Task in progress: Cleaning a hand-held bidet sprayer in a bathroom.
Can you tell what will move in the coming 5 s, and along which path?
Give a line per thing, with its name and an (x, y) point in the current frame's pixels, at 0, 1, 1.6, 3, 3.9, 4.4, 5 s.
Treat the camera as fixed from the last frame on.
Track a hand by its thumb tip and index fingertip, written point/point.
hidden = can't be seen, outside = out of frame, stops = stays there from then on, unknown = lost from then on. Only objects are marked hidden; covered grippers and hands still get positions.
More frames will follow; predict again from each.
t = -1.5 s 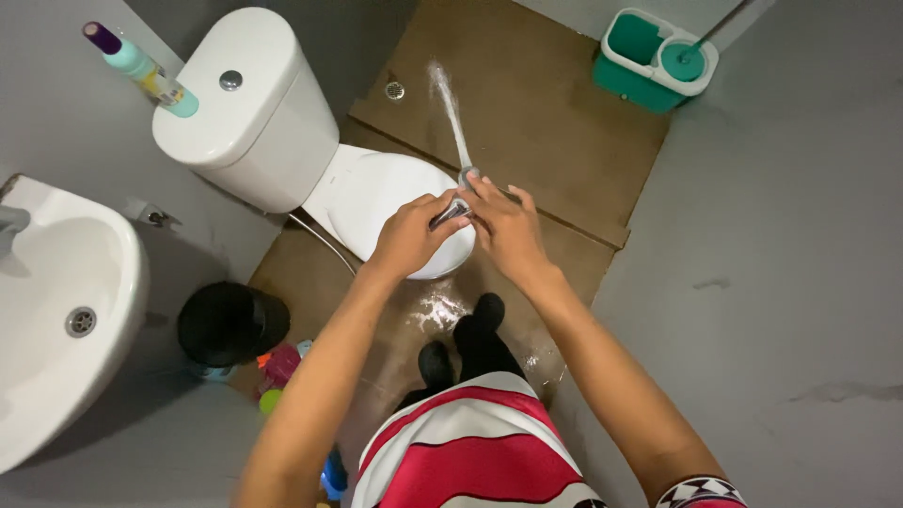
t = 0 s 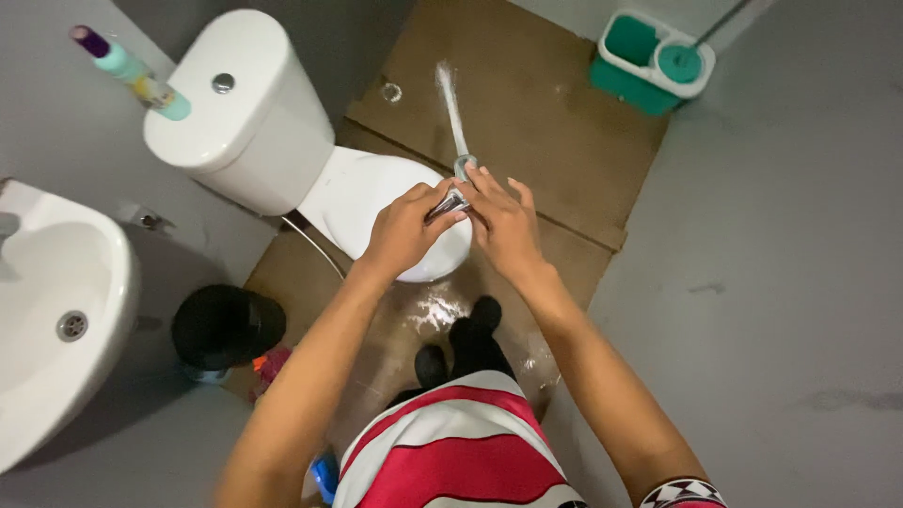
chrome hand-held bidet sprayer: (453, 200) (437, 199) (442, 201) (560, 254) (630, 298) (569, 272) (490, 251)
left hand: (461, 218)/(452, 182) (447, 219)/(435, 180) (453, 221)/(440, 179) (565, 271)/(567, 243) (628, 309)/(640, 286) (574, 286)/(579, 269) (497, 264)/(495, 246)
right hand: (471, 213)/(458, 181) (455, 214)/(440, 183) (463, 216)/(448, 185) (571, 277)/(570, 245) (632, 315)/(642, 293) (575, 291)/(579, 266) (503, 266)/(500, 240)

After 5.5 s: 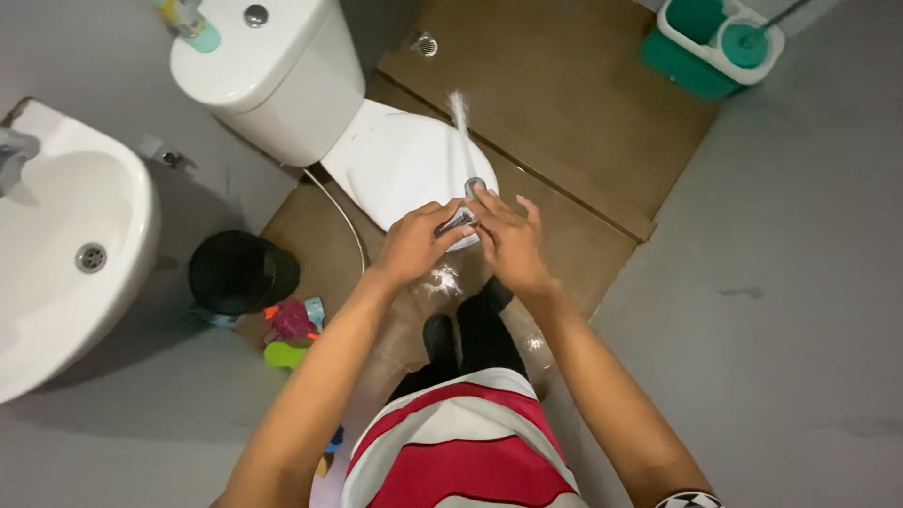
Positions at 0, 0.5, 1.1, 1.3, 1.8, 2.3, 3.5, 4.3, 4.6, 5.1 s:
chrome hand-held bidet sprayer: (461, 216) (473, 222) (508, 229) (537, 231) (614, 251) (659, 312) (528, 290) (529, 291) (578, 306) (608, 328)
left hand: (469, 231)/(462, 201) (482, 236)/(474, 207) (512, 244)/(512, 222) (539, 247)/(535, 231) (616, 269)/(626, 241) (664, 331)/(668, 305) (533, 303)/(530, 284) (531, 304)/(531, 280) (581, 321)/(580, 298) (613, 344)/(610, 321)
right hand: (480, 230)/(467, 201) (492, 235)/(480, 207) (518, 248)/(518, 219) (547, 255)/(549, 221) (622, 273)/(631, 242) (662, 331)/(676, 310) (543, 309)/(543, 282) (543, 311)/(544, 282) (590, 326)/(592, 301) (615, 348)/(622, 324)

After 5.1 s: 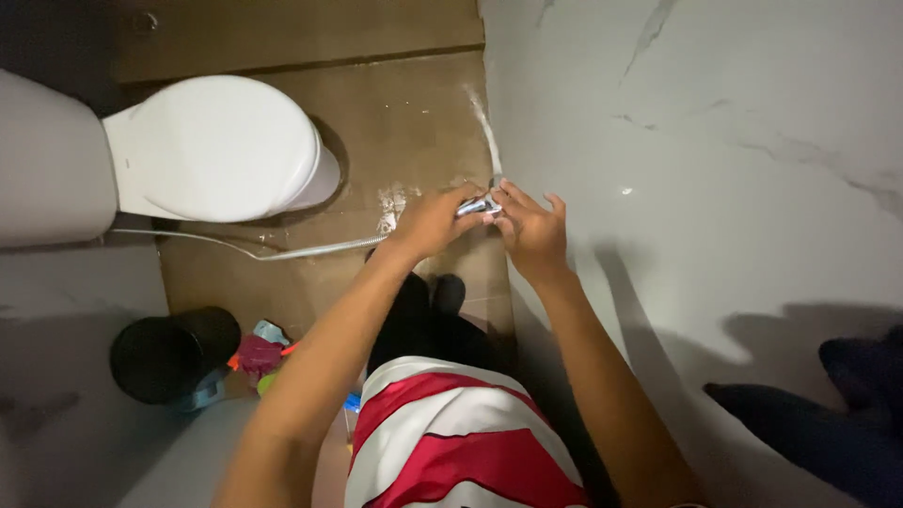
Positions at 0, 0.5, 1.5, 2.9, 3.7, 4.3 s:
chrome hand-held bidet sprayer: (483, 205) (485, 204) (415, 214) (277, 261) (160, 261) (110, 280)
left hand: (491, 219)/(481, 196) (493, 220)/(486, 196) (423, 227)/(413, 208) (286, 279)/(268, 251) (168, 281)/(151, 248) (119, 299)/(99, 268)
right hand: (501, 219)/(495, 192) (503, 220)/(498, 195) (441, 224)/(423, 196) (313, 261)/(279, 239) (213, 259)/(161, 236) (162, 268)/(102, 253)

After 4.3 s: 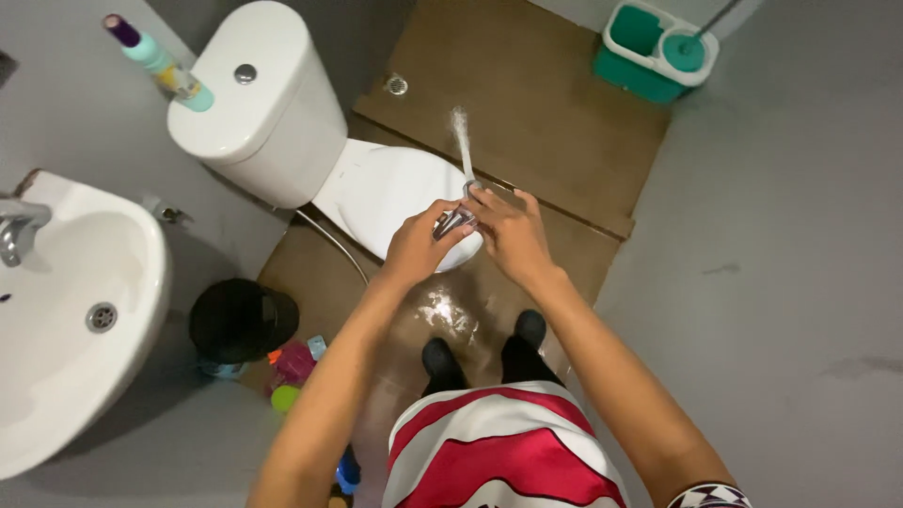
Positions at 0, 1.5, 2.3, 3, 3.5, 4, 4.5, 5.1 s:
chrome hand-held bidet sprayer: (459, 217) (493, 147) (507, 152) (501, 153) (490, 164) (496, 162) (509, 127) (512, 113)
left hand: (471, 229)/(459, 207) (516, 150)/(489, 141) (526, 154)/(504, 143) (518, 156)/(495, 147) (511, 165)/(485, 158) (515, 164)/(489, 155) (532, 130)/(506, 117) (537, 115)/(509, 102)
right hand: (482, 227)/(465, 200) (513, 153)/(494, 131) (523, 155)/(508, 136) (516, 157)/(498, 139) (503, 167)/(487, 151) (514, 163)/(494, 148) (523, 134)/(506, 111) (529, 119)/(512, 95)

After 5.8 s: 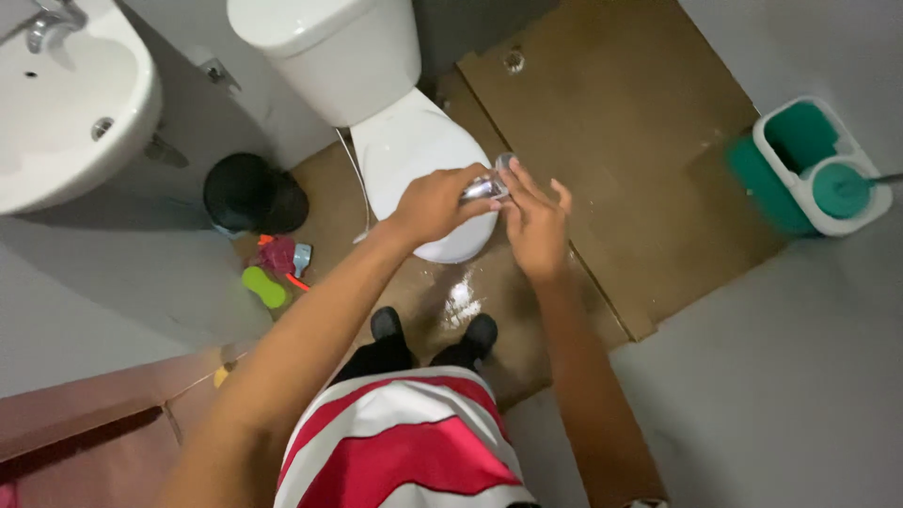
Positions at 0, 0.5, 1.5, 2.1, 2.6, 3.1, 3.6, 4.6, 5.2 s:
chrome hand-held bidet sprayer: (485, 186) (490, 183) (472, 191) (488, 199) (499, 188) (516, 199) (496, 196) (458, 200) (476, 192)
left hand: (497, 207)/(486, 178) (501, 202)/(491, 174) (484, 207)/(474, 181) (497, 217)/(493, 186) (504, 208)/(502, 174) (520, 218)/(519, 187) (504, 215)/(500, 184) (465, 216)/(459, 188) (484, 210)/(475, 183)
right hand: (510, 203)/(503, 171) (512, 201)/(508, 166) (493, 205)/(487, 173) (507, 219)/(505, 185) (517, 209)/(514, 174) (533, 223)/(534, 186) (515, 213)/(516, 183) (483, 217)/(476, 185) (498, 211)/(492, 176)

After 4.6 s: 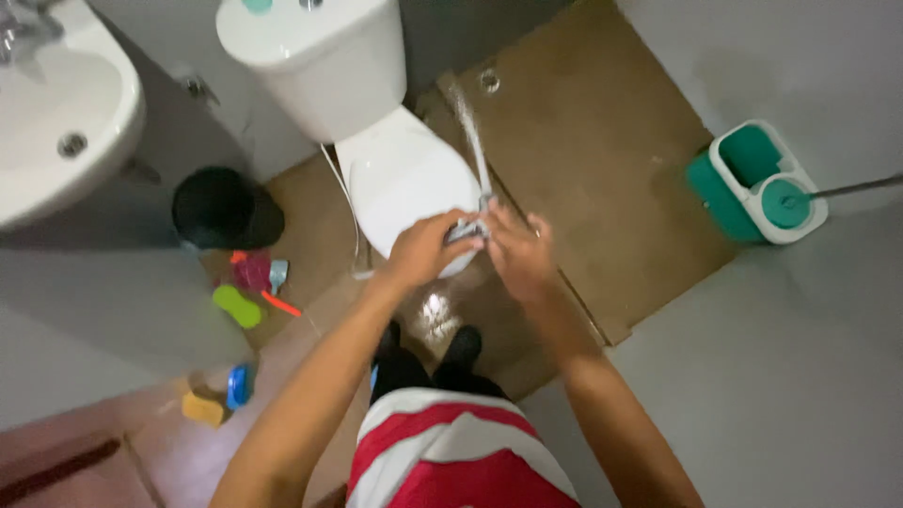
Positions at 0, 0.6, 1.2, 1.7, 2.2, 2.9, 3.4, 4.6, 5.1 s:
chrome hand-held bidet sprayer: (470, 229) (489, 221) (502, 236) (494, 229) (488, 221) (499, 229) (472, 221) (478, 225) (485, 230)
left hand: (481, 244)/(473, 218) (501, 239)/(489, 214) (513, 252)/(503, 227) (505, 247)/(495, 219) (502, 239)/(489, 213) (511, 248)/(500, 223) (486, 240)/(475, 213) (489, 241)/(479, 217) (496, 248)/(485, 223)
right hand: (491, 245)/(485, 214) (507, 239)/(503, 206) (520, 251)/(515, 223) (513, 242)/(506, 215) (507, 235)/(502, 204) (517, 245)/(514, 214) (495, 236)/(487, 204) (498, 237)/(491, 208) (502, 243)/(499, 212)

